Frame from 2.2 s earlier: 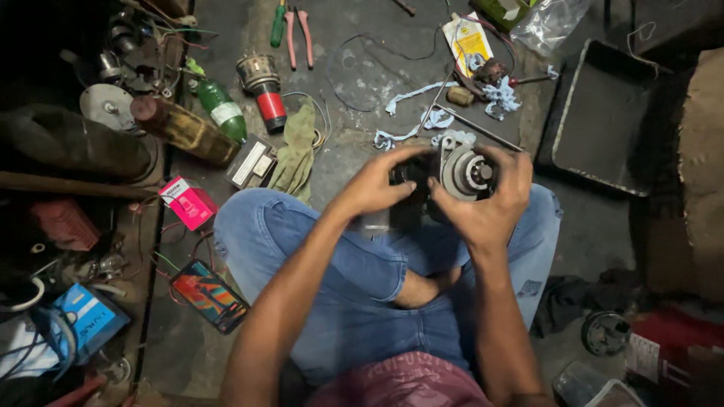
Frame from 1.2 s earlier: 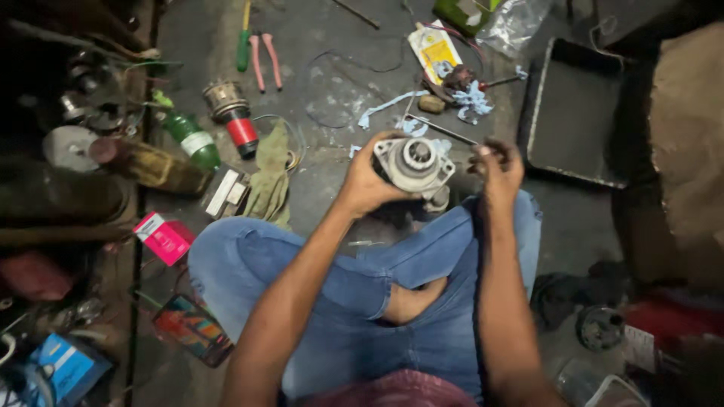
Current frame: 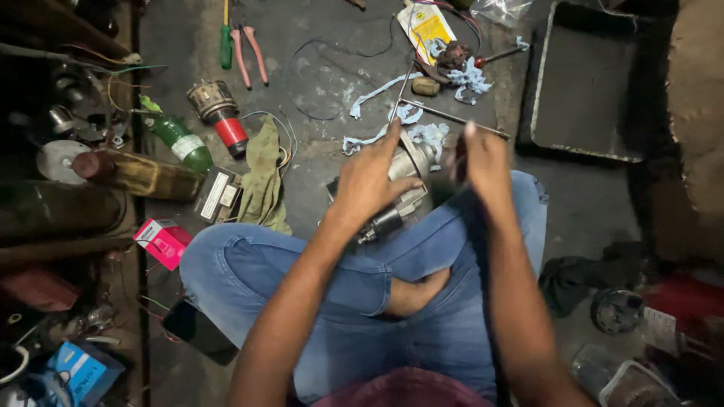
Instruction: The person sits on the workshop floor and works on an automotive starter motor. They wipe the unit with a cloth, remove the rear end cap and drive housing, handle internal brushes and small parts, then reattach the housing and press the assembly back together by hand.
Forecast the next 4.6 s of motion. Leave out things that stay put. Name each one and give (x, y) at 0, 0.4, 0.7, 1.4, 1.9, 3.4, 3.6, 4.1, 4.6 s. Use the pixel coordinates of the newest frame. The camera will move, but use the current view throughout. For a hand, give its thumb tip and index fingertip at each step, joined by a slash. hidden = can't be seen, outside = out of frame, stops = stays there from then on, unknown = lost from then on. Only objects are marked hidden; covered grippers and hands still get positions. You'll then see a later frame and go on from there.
starter motor: (387, 187) (404, 170) (395, 173) (379, 176) (372, 181) stops
stubby screwdriver with tan handle: (425, 86) (430, 87) (482, 79) (448, 202) (430, 215) (431, 183) (431, 182) (432, 189) (416, 208)
left hand: (418, 187)/(392, 116) (433, 190)/(426, 123) (423, 182)/(411, 119) (401, 186)/(386, 124) (411, 193)/(386, 149) (407, 196)/(381, 152) (409, 194)/(385, 151) (405, 201)/(385, 149) (396, 203)/(375, 152)
right hand: (464, 130)/(454, 150) (418, 97)/(433, 65) (468, 76)/(477, 64) (437, 197)/(433, 178) (428, 218)/(421, 195) (429, 183)/(417, 172) (429, 184)/(415, 173) (430, 193)/(418, 181) (412, 206)/(403, 191)

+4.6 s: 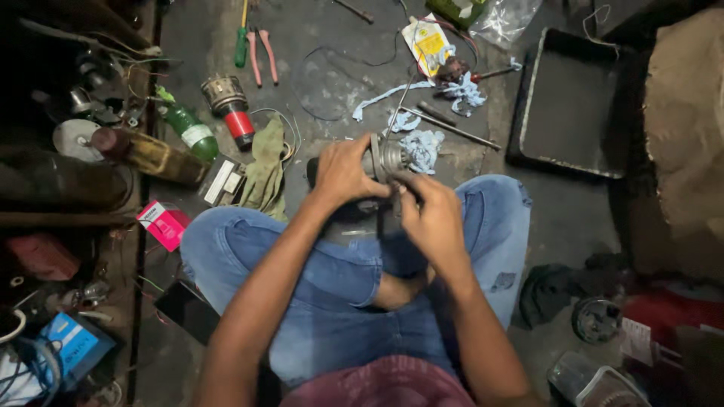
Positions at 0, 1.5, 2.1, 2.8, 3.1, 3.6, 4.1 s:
starter motor: (364, 172) (351, 173) (352, 178) (336, 188) (338, 189) (336, 188) (330, 185)
stubby screwdriver with tan handle: (407, 190) (334, 211) (383, 216) (364, 205) (377, 198) (371, 186) (371, 182)
left hand: (390, 191)/(373, 143) (327, 130)/(350, 143) (317, 133)/(342, 148) (309, 143)/(326, 155) (310, 146)/(322, 154) (312, 144)/(327, 156) (317, 131)/(340, 133)
right hand: (404, 188)/(396, 174) (335, 215)/(332, 189) (381, 216)/(377, 200) (361, 200)/(356, 188) (369, 197)/(361, 188) (365, 192)/(355, 179) (361, 184)/(354, 172)

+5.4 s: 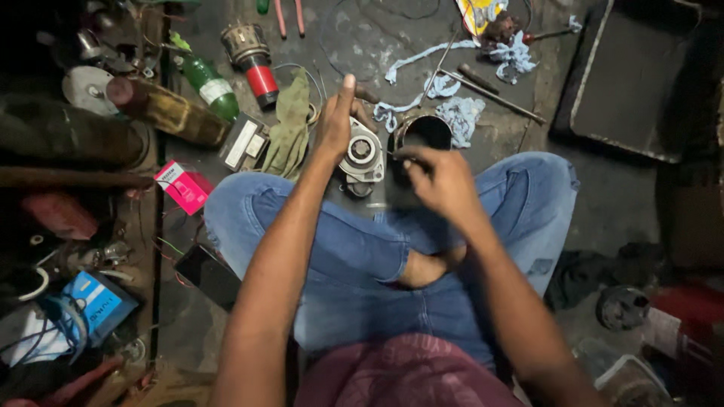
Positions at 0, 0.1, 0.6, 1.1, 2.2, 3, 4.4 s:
stubby screwdriver with tan handle: (414, 163) (409, 175) (398, 205) (393, 187) (388, 188) (390, 183) (384, 185)
right hand: (410, 169)/(401, 155) (403, 176)/(395, 160) (394, 206)/(385, 187) (390, 192)/(382, 180) (388, 193)/(390, 186) (390, 189)/(385, 178) (387, 188)/(388, 180)

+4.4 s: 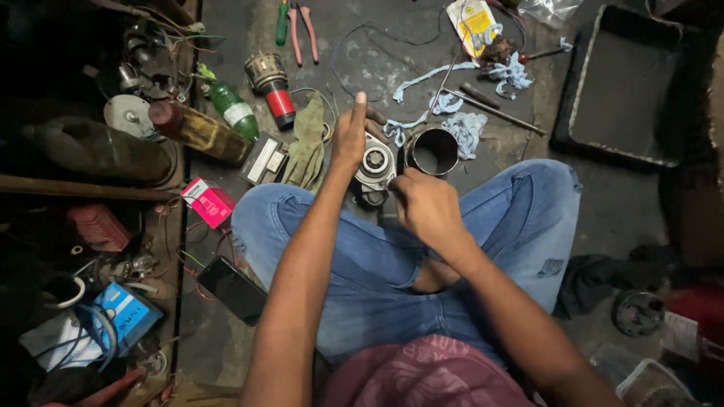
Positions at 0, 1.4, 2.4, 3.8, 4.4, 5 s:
stubby screwdriver with tan handle: (398, 192) (406, 192) (405, 195) (412, 198) (437, 218) (437, 211)
left hand: (358, 95)/(381, 122) (350, 93)/(382, 121) (351, 92)/(382, 120) (357, 94)/(383, 120) (359, 94)/(383, 120) (336, 114)/(353, 125)
right hand: (402, 195)/(401, 187) (400, 197)/(395, 189) (400, 199)/(394, 188) (405, 206)/(411, 181) (428, 234)/(431, 188) (422, 211)/(430, 194)

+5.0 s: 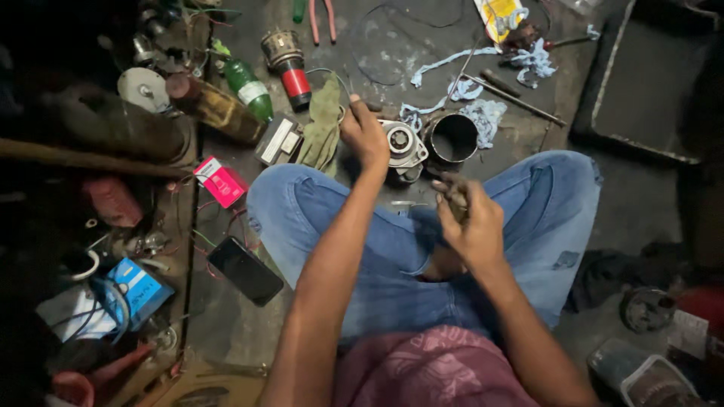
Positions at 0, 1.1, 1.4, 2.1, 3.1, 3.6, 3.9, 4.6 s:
stubby screwdriver with tan handle: (455, 198) (440, 183) (447, 172) (441, 181) (437, 166) (440, 163) (449, 168) (447, 166)
right hand: (439, 197)/(449, 180) (430, 189)/(429, 168) (433, 178)/(438, 163) (430, 180)/(432, 166) (431, 169)/(442, 157) (435, 166)/(441, 158) (440, 172)/(445, 162) (435, 171)/(438, 158)

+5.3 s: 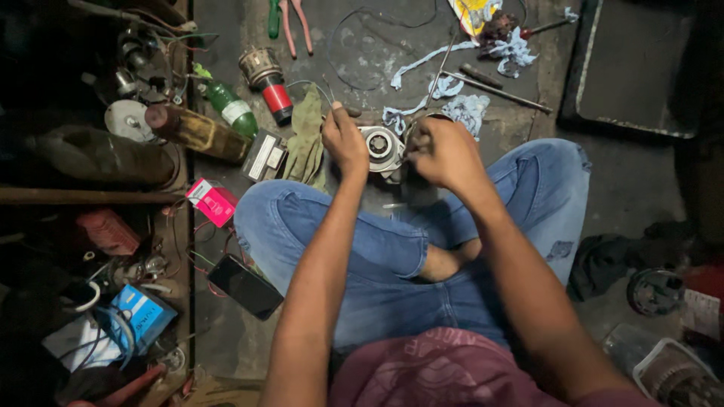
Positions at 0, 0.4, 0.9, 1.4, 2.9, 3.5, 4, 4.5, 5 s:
stubby screwdriver with tan handle: (420, 142) (422, 168) (421, 169) (418, 164) (421, 146) (402, 179) (399, 179) (436, 160) (421, 152)
right hand: (416, 155)/(417, 142) (419, 174)/(422, 160) (420, 172)/(419, 159) (418, 170)/(422, 159) (417, 158)/(423, 144) (401, 199)/(402, 185) (399, 202)/(395, 183) (422, 157)/(432, 154) (418, 154)/(418, 142)

